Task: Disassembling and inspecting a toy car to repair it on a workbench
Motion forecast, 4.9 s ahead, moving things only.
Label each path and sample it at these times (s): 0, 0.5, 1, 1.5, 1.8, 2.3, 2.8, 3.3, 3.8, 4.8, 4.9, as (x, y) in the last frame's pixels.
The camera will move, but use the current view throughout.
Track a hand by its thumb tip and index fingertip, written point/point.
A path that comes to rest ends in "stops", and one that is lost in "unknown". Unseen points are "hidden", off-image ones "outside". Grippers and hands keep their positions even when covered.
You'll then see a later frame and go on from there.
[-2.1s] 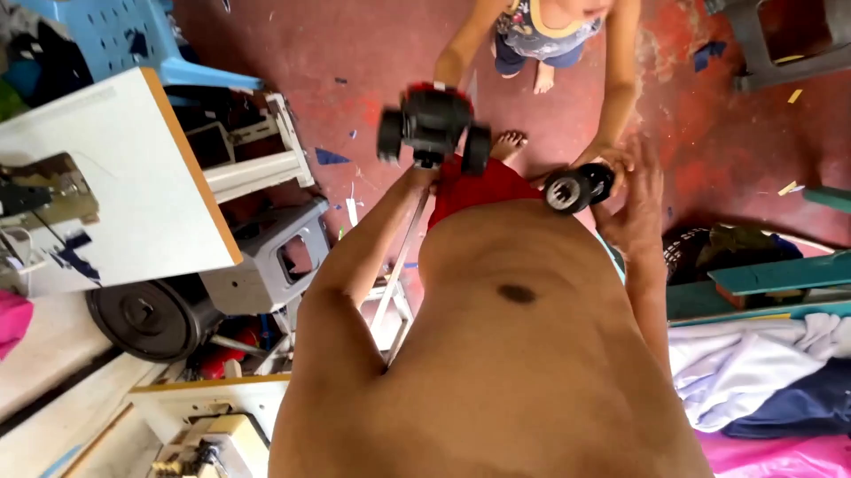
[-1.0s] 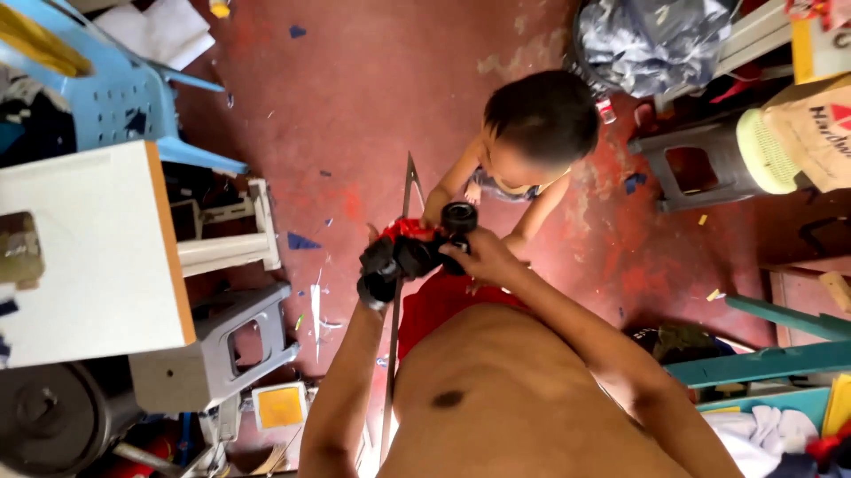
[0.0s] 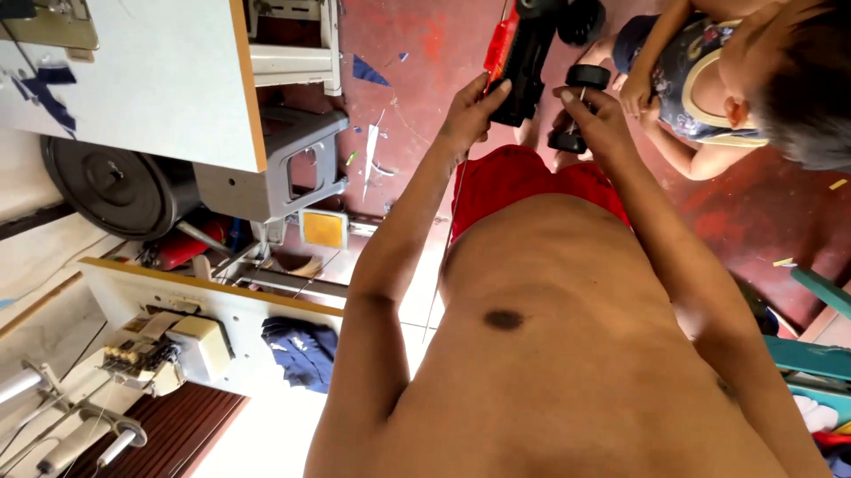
red and black toy car: (523, 50) (493, 53) (502, 47) (519, 53) (513, 52) (524, 41) (522, 44) (520, 52) (524, 54) (511, 61) (513, 66)
axle with two black wheels: (577, 109) (517, 117) (519, 116) (530, 118) (536, 118) (531, 113) (543, 115) (567, 123) (541, 109) (574, 107) (566, 108)
metal L-square ruler: (449, 226) (453, 205) (457, 195) (461, 191) (459, 187) (464, 182) (463, 182) (466, 186) (462, 189) (459, 180) (460, 182)
left hand: (511, 82)/(515, 78) (486, 79)/(490, 84) (499, 73)/(501, 81) (512, 75)/(510, 86) (508, 72)/(509, 74) (515, 74)/(513, 82) (514, 70)/(515, 76) (514, 77)/(510, 84) (516, 81)/(516, 85) (506, 81)/(493, 79) (509, 82)/(504, 82)
right hand: (562, 94)/(552, 92) (516, 130)/(523, 115) (521, 133)/(530, 121) (529, 134)/(543, 125) (531, 134)/(550, 132) (526, 132)/(543, 123) (534, 134)/(554, 131) (566, 123)/(560, 115) (541, 131)/(546, 124) (582, 112)/(566, 97) (574, 111)/(565, 97)

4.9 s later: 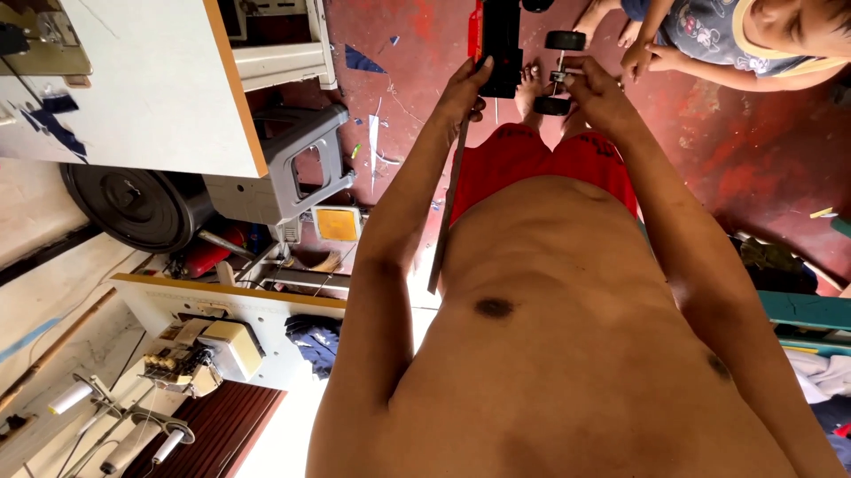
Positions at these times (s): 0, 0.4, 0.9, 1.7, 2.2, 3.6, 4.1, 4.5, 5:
red and black toy car: (497, 37) (503, 42) (526, 46) (528, 49) (526, 48) (543, 53) (545, 61) (544, 66) (548, 60)
axle with two black wheels: (558, 74) (547, 65) (530, 78) (533, 77) (530, 76) (537, 90) (540, 88) (549, 87) (534, 86)
metal L-square ruler: (456, 166) (456, 172) (462, 177) (461, 182) (462, 180) (459, 186) stops
left hand: (494, 56)/(492, 55) (499, 61)/(501, 66) (504, 89)/(515, 66) (508, 88)/(519, 70) (494, 70)/(513, 72) (486, 65)/(522, 87) (533, 102)/(526, 85) (546, 109)/(533, 76) (534, 104)/(522, 83)
right hand: (567, 77)/(557, 63) (560, 65)/(551, 58) (547, 57)/(545, 57) (544, 75)/(546, 59) (536, 85)/(539, 56) (541, 102)/(551, 69) (543, 95)/(561, 81) (549, 96)/(567, 80) (541, 97)/(552, 68)

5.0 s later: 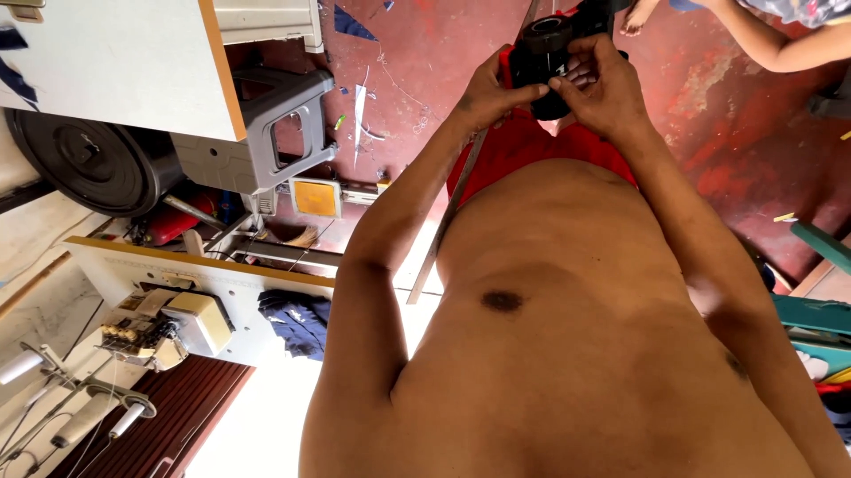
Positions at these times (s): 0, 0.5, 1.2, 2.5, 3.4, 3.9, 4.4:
red and black toy car: (565, 42) (568, 33) (564, 53) (599, 99) (761, 233) (662, 415) outside
axle with two black wheels: (548, 69) (555, 65) (531, 74) (580, 81) (804, 200) (684, 428) outside
metal L-square ruler: (465, 173) (470, 163) (452, 155) (473, 63) (666, 161) (805, 427) hidden
left hand: (547, 88)/(535, 65) (551, 90)/(540, 66) (526, 91)/(528, 56) (494, 76)/(485, 21) (615, 144)/(614, 134) (760, 369)/(776, 359) outside
right hand: (554, 81)/(569, 52) (558, 77)/(574, 53) (575, 72)/(576, 28) (589, 102)/(588, 62) (781, 222)/(816, 203) (677, 427)/(680, 420) outside

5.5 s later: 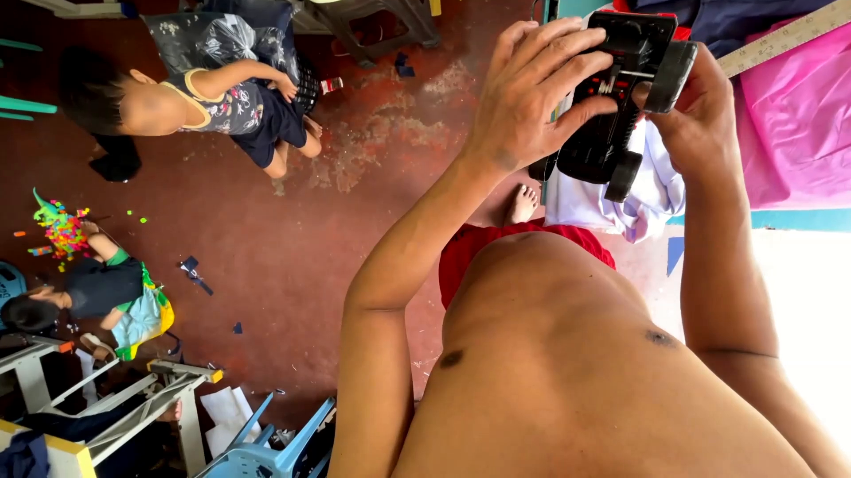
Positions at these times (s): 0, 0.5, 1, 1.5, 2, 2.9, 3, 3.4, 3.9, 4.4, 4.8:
red and black toy car: (609, 100) (589, 120) (571, 131) (568, 132) (563, 138) (549, 151) (551, 150) (544, 166) (535, 174) (536, 173) (531, 178)
axle with two black wheels: (618, 73) (596, 78) (578, 89) (573, 91) (567, 97) (545, 133) (545, 138) (539, 138) (531, 152) (532, 164) (524, 163)
left hand: (615, 96)/(604, 62) (573, 114)/(568, 50) (573, 118)/(563, 80) (538, 138)/(546, 69) (534, 140)/(534, 87) (538, 109)/(517, 123) (541, 114)/(518, 127) (534, 119)/(509, 120) (531, 144)/(516, 137) (530, 150)/(519, 150) (524, 148)/(512, 152)
right hand: (631, 88)/(642, 61) (615, 97)/(618, 83) (591, 106)/(594, 98) (589, 110)/(591, 103) (584, 109)/(586, 107) (569, 135)/(575, 122) (571, 136)/(577, 124) (568, 150)/(574, 154) (558, 163)/(559, 159) (559, 167)/(568, 150) (554, 173)/(560, 157)

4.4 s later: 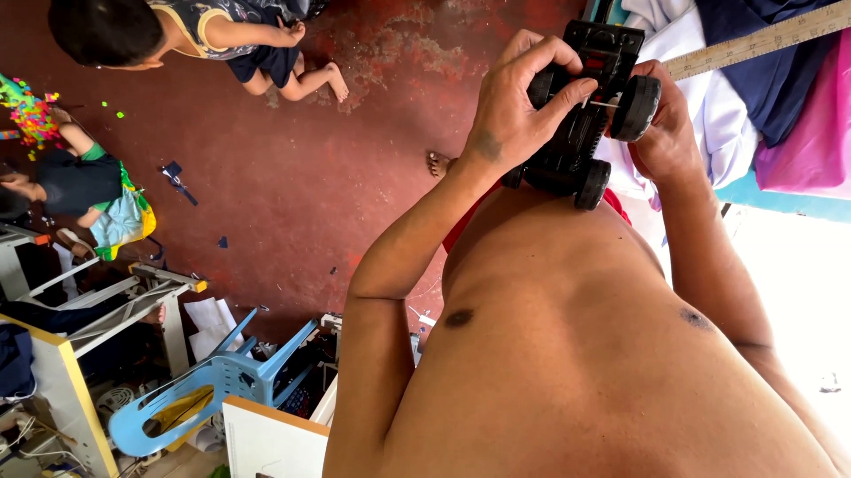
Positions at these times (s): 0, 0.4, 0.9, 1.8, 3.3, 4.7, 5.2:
red and black toy car: (580, 114) (572, 120) (572, 124) (569, 125) (565, 116) (583, 74) (569, 101)
axle with two black wheels: (590, 100) (583, 97) (580, 103) (573, 103) (564, 68) (559, 69) (565, 74)
left hand: (593, 81)/(578, 79) (587, 78)/(570, 81) (577, 86)/(566, 84) (571, 86)/(571, 70) (575, 92)/(563, 50) (564, 81)/(542, 73) (535, 83)/(550, 52)
right hand: (610, 111)/(624, 92) (601, 117)/(611, 100) (599, 121)/(608, 103) (599, 116)/(609, 101) (592, 101)/(604, 85) (593, 89)/(621, 71) (602, 87)/(612, 65)

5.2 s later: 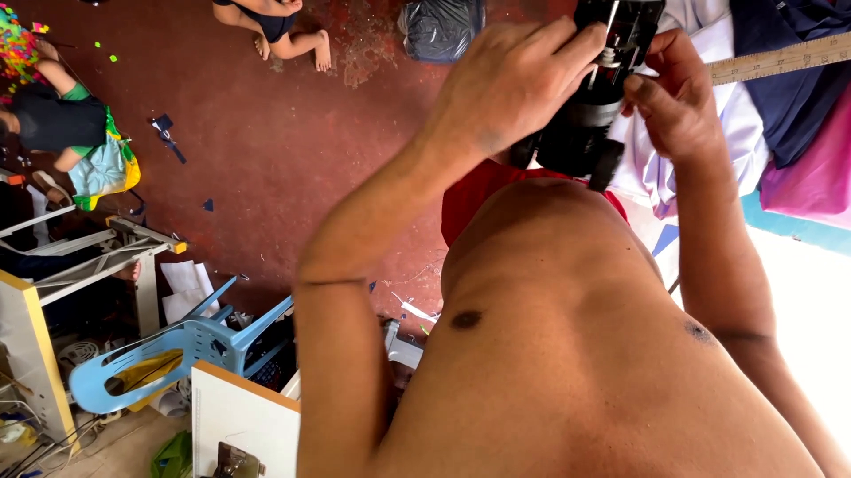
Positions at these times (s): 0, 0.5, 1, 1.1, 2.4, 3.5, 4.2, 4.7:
red and black toy car: (596, 90) (591, 116) (585, 125) (585, 125) (585, 125) (593, 126) (592, 120) (590, 133)
axle with two black wheels: (605, 53) (597, 54) (594, 81) (592, 82) (593, 85) (608, 102) (604, 97) (604, 109)
left hand: (571, 60)/(594, 27) (562, 45)/(569, 70) (572, 110)/(582, 68) (575, 125)/(579, 68) (579, 81)/(577, 42) (593, 107)/(603, 45) (586, 126)/(572, 42) (591, 121)/(559, 84)
right hand: (633, 79)/(646, 58) (620, 93)/(623, 84) (616, 106)/(621, 100) (615, 104)/(621, 99) (616, 112)/(619, 98) (603, 128)/(608, 104) (612, 118)/(605, 91) (618, 132)/(611, 90)

